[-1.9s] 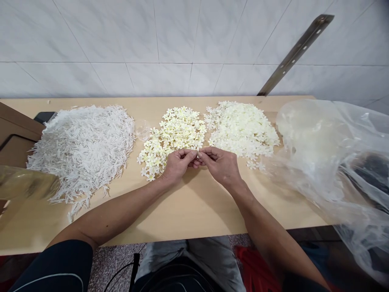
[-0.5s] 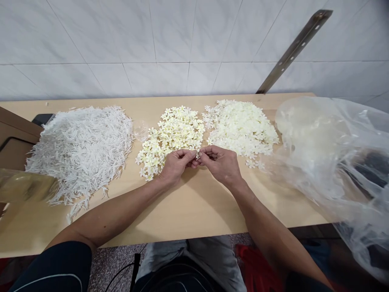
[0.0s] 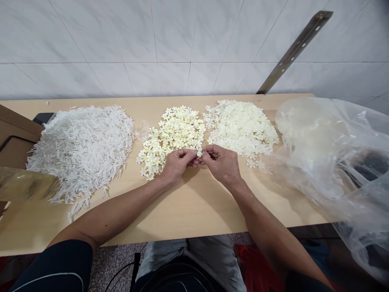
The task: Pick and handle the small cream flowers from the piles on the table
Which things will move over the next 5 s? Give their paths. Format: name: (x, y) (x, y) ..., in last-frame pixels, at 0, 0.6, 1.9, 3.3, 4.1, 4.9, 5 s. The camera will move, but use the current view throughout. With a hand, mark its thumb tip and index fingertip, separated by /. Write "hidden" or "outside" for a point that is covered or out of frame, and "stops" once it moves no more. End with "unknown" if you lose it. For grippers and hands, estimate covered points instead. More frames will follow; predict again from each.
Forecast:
small cream flower: (199, 152) (207, 149) (206, 150) (204, 152) hidden hidden hidden
right hand: (202, 153)/(200, 151) (208, 147)/(210, 147) (210, 148)/(210, 146) (206, 150)/(205, 152) (235, 141)/(236, 137) unknown

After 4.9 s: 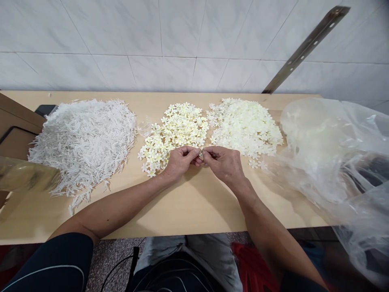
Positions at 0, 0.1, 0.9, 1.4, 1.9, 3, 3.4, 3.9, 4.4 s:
small cream flower: (201, 154) (201, 154) (200, 153) (200, 151) (208, 148) (200, 154) (201, 154) (198, 151) (201, 150)

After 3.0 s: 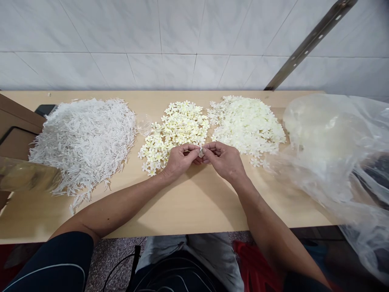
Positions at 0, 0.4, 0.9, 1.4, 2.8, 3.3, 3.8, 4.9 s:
small cream flower: (201, 152) (202, 153) (199, 150) (202, 149) (209, 150) (211, 147) (212, 145) (201, 152)
right hand: (203, 149)/(201, 149) (203, 148)/(203, 150) (201, 150)/(204, 147) (206, 150)/(202, 146) (207, 146)/(209, 149) (210, 143)/(212, 146) (208, 145)/(211, 145) (201, 152)/(199, 150)

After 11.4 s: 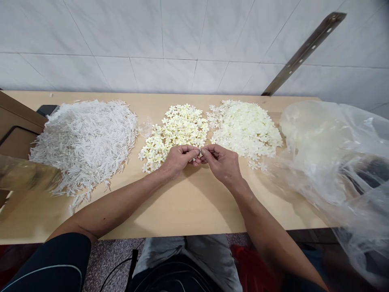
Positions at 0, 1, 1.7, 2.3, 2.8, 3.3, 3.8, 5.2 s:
small cream flower: (200, 153) (200, 155) (202, 154) (202, 152) (199, 151) (201, 154) (199, 156) (213, 148)
right hand: (202, 151)/(201, 151) (204, 153)/(200, 154) (204, 153)/(200, 154) (202, 148)/(202, 152) (200, 150)/(200, 151) (203, 150)/(205, 154) (199, 156)/(202, 162) (215, 142)/(215, 151)

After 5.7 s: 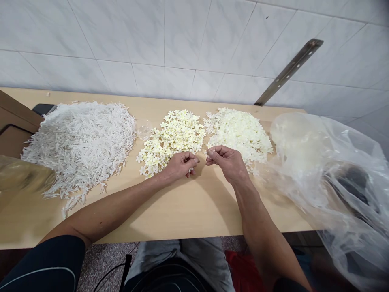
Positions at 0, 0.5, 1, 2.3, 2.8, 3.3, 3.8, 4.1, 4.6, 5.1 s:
small cream flower: (210, 152) (209, 152) (210, 153) (199, 156) (200, 156) (201, 159) (197, 154) (201, 158) (200, 160) hidden
left hand: (200, 160)/(197, 163) (200, 160)/(197, 164) (200, 160)/(197, 163) (198, 152)/(196, 157) (198, 154)/(194, 153) (201, 156)/(200, 157) (197, 152)/(195, 153) (200, 157)/(198, 158) (200, 161)/(199, 157) (198, 166)/(202, 156)
right hand: (208, 151)/(208, 153) (211, 148)/(208, 152) (210, 148)/(211, 157) (200, 156)/(202, 161) (199, 158)/(203, 162) (200, 162)/(202, 164) (217, 148)/(217, 152) (225, 144)/(222, 146) (201, 156)/(200, 158) (241, 138)/(245, 131)

